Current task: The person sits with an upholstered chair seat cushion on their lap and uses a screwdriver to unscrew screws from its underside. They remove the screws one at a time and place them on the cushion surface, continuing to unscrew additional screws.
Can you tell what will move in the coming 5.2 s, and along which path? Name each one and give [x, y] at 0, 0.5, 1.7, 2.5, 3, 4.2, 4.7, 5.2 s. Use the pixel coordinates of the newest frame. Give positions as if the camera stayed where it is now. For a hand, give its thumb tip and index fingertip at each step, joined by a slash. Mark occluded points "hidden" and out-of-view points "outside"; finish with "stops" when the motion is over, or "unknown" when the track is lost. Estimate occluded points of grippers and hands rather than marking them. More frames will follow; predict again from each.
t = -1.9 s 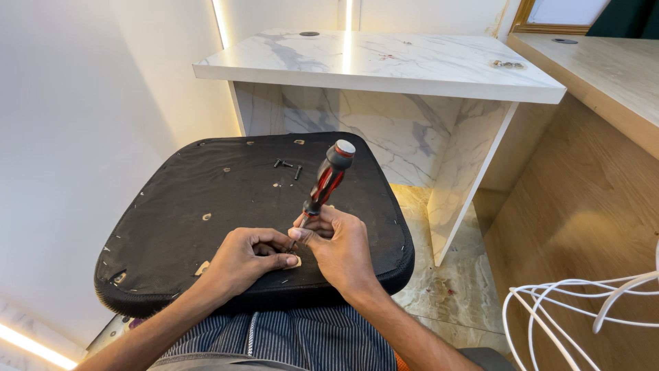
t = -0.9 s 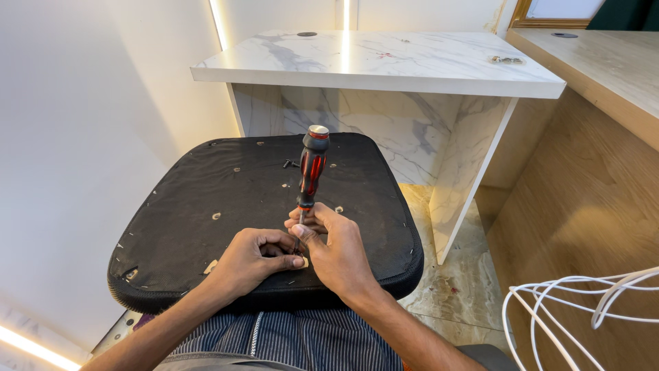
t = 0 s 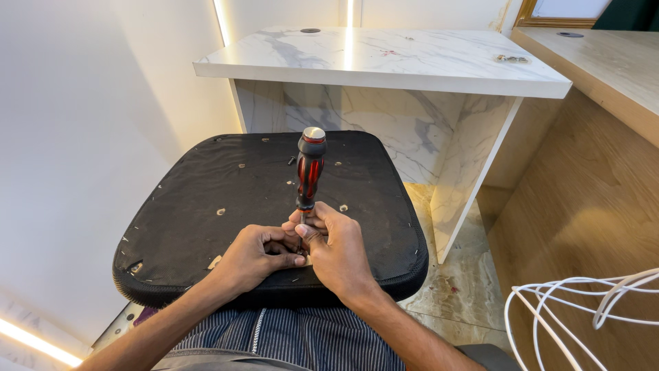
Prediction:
red and black screwdriver: [308, 185] [311, 186] [294, 198] [295, 189] [309, 187] [319, 188] [299, 183] [306, 183]
left hand: [301, 260]/[304, 251] [301, 261]/[304, 250] [301, 259]/[304, 247] [302, 259]/[304, 248] [300, 260]/[302, 248] [299, 259]/[302, 244] [298, 257]/[299, 242] [290, 255]/[290, 240]
right hand: [299, 226]/[292, 223] [295, 229]/[295, 221] [287, 233]/[292, 230] [291, 229]/[294, 225] [296, 226]/[291, 214] [299, 230]/[301, 223] [289, 227]/[293, 219] [289, 225]/[290, 222]

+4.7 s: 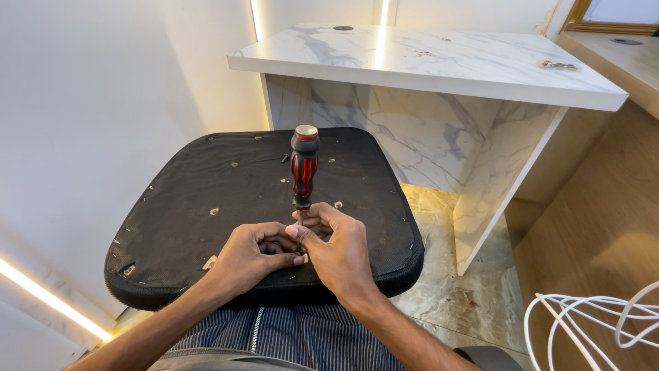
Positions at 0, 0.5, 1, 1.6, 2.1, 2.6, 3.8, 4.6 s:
red and black screwdriver: [303, 183] [310, 184] [313, 182] [311, 183] [312, 189] [316, 186] [305, 187] [326, 186]
right hand: [290, 229]/[295, 220] [290, 226]/[292, 223] [292, 220]/[294, 215] [293, 227]/[302, 226] [297, 232]/[302, 226] [305, 231]/[298, 220] [293, 229]/[300, 221] [296, 227]/[304, 223]

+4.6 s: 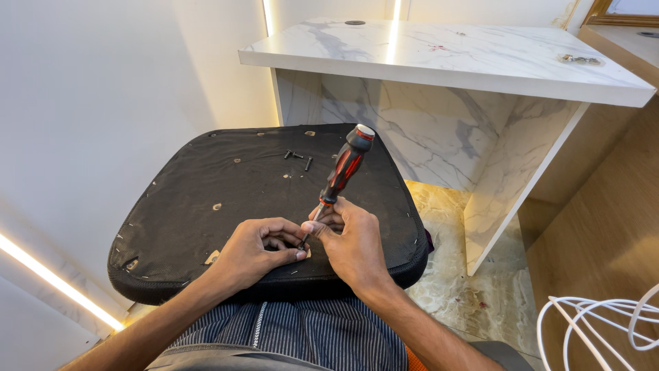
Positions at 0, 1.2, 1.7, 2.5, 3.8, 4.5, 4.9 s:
red and black screwdriver: [336, 182] [323, 182] [328, 185] [334, 184] [316, 184] [316, 191] [324, 198]
small black screw: [299, 248] [307, 257] [306, 257] [305, 253] [309, 254] [308, 263] [311, 266]
left hand: [301, 254]/[304, 236] [305, 262]/[310, 246] [305, 263]/[311, 245] [306, 260]/[310, 240] [306, 258]/[311, 241] [305, 269]/[311, 250] [307, 271]/[316, 250]
right hand: [304, 224]/[312, 220] [306, 227]/[305, 219] [303, 232]/[312, 226] [309, 228]/[311, 219] [301, 229]/[306, 221] [299, 234]/[304, 221] [301, 240]/[311, 232]

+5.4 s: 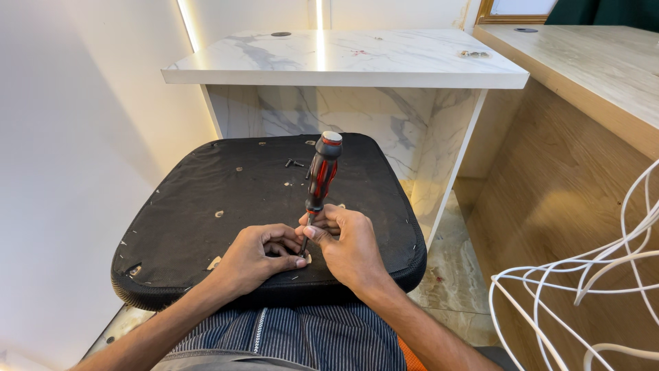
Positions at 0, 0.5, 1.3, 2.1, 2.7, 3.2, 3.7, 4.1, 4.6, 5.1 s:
red and black screwdriver: [320, 187] [309, 188] [322, 183] [308, 178] [300, 183] [296, 183] [303, 181] [338, 179] [352, 182] [328, 184]
small black screw: [302, 257] [301, 253] [295, 245] [301, 249] hidden hidden [301, 249] [320, 248] [342, 248] [310, 246]
left hand: [302, 262]/[303, 243] [301, 259]/[300, 242] [298, 252]/[296, 233] [303, 253]/[301, 237] [301, 252]/[299, 238] [303, 253]/[301, 240] [300, 254]/[300, 236] [320, 255]/[320, 234] [342, 253]/[344, 235] [309, 253]/[310, 237]
right hand: [305, 227]/[303, 221] [297, 229]/[295, 224] [298, 223]/[302, 220] [298, 217]/[297, 211] [293, 223]/[290, 217] [292, 223]/[298, 220] [298, 220]/[298, 214] [322, 219]/[321, 210] [342, 222]/[350, 217] [309, 223]/[310, 220]

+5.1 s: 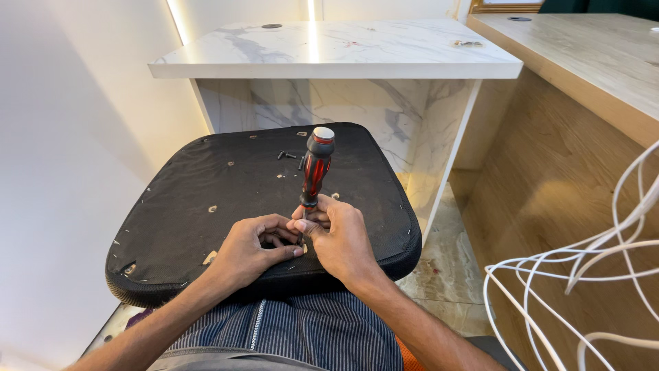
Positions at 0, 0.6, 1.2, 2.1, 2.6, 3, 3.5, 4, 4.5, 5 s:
red and black screwdriver: [313, 180] [294, 182] [293, 180] [299, 184] [299, 183] [301, 186] [291, 182] stops
small black screw: [299, 244] [282, 247] stops
left hand: [297, 252]/[298, 235] [282, 254]/[281, 237] stops
right hand: [295, 221]/[297, 218] [280, 221]/[275, 214] [283, 221]/[277, 213] [281, 228]/[286, 222] [283, 225]/[282, 221] [281, 227]/[278, 222] [276, 226]/[280, 225] [279, 228]/[283, 221] [281, 226]/[282, 220] [282, 228]/[278, 225]

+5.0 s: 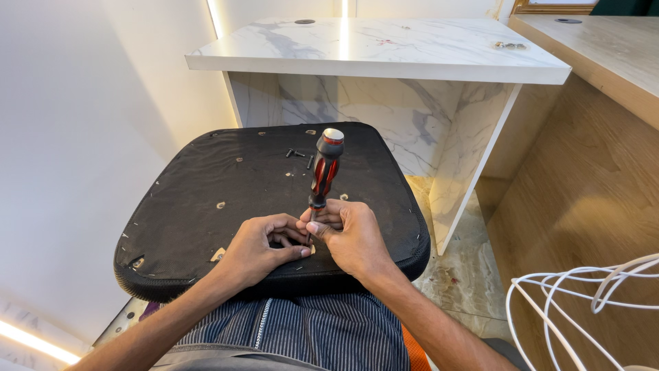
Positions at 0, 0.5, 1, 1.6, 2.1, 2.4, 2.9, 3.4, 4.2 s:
red and black screwdriver: [322, 181] [327, 180] [322, 183] [324, 182] [313, 184] [304, 181] [312, 182] [304, 188] [318, 181]
left hand: [306, 251]/[307, 234] [308, 252]/[308, 236] [306, 251]/[307, 234] [306, 246]/[307, 227] [311, 240]/[304, 216] [306, 239]/[304, 212] [313, 246]/[308, 240] [306, 240]/[310, 243] [309, 242]/[312, 235]
right hand: [306, 225]/[302, 222] [310, 220]/[298, 216] [303, 224]/[309, 221] [304, 224]/[309, 220] [300, 221]/[302, 218] [304, 218]/[296, 209] [301, 221]/[309, 210] [304, 225]/[290, 207] [298, 214]/[307, 197]

